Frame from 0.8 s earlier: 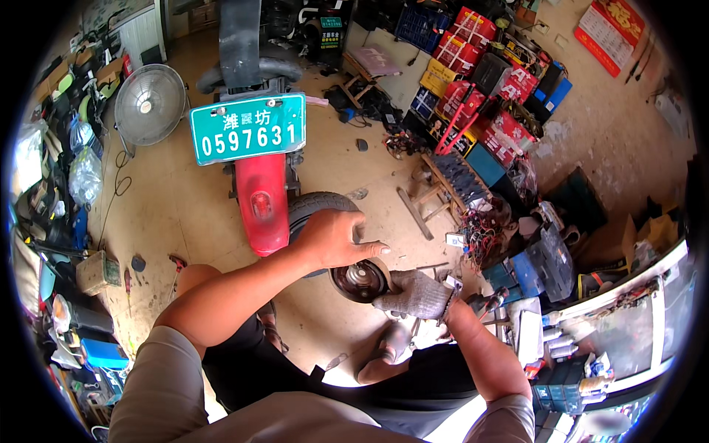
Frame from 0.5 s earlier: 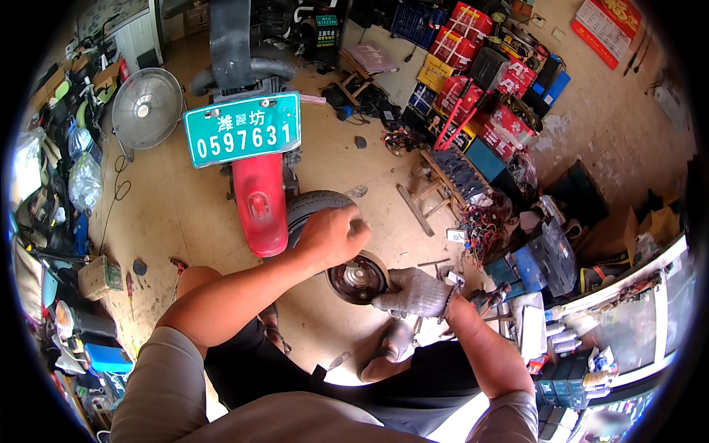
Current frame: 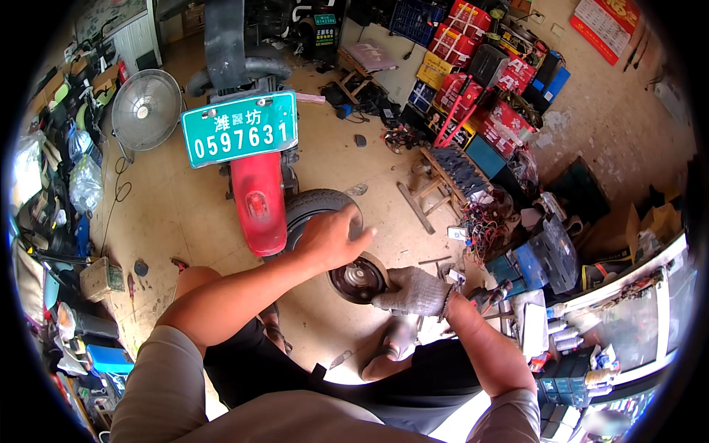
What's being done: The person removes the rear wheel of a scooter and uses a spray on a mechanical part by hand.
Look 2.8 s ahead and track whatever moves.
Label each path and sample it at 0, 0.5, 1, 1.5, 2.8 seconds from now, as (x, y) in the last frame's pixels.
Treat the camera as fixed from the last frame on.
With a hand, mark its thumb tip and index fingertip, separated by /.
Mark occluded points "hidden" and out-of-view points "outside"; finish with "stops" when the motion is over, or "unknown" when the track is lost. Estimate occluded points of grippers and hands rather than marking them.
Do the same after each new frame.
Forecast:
round bronze drum brake plate: (358, 279) (363, 273) (382, 254) (402, 230) (356, 275)
left hand: (368, 232)/(352, 224) (373, 224)/(358, 222) (363, 220)/(346, 225) (386, 266)/(365, 193) (345, 297)/(323, 265)
right hand: (377, 302)/(384, 293) (379, 295)/(382, 292) (405, 271)/(403, 240) (428, 249)/(443, 211) (379, 291)/(386, 281)

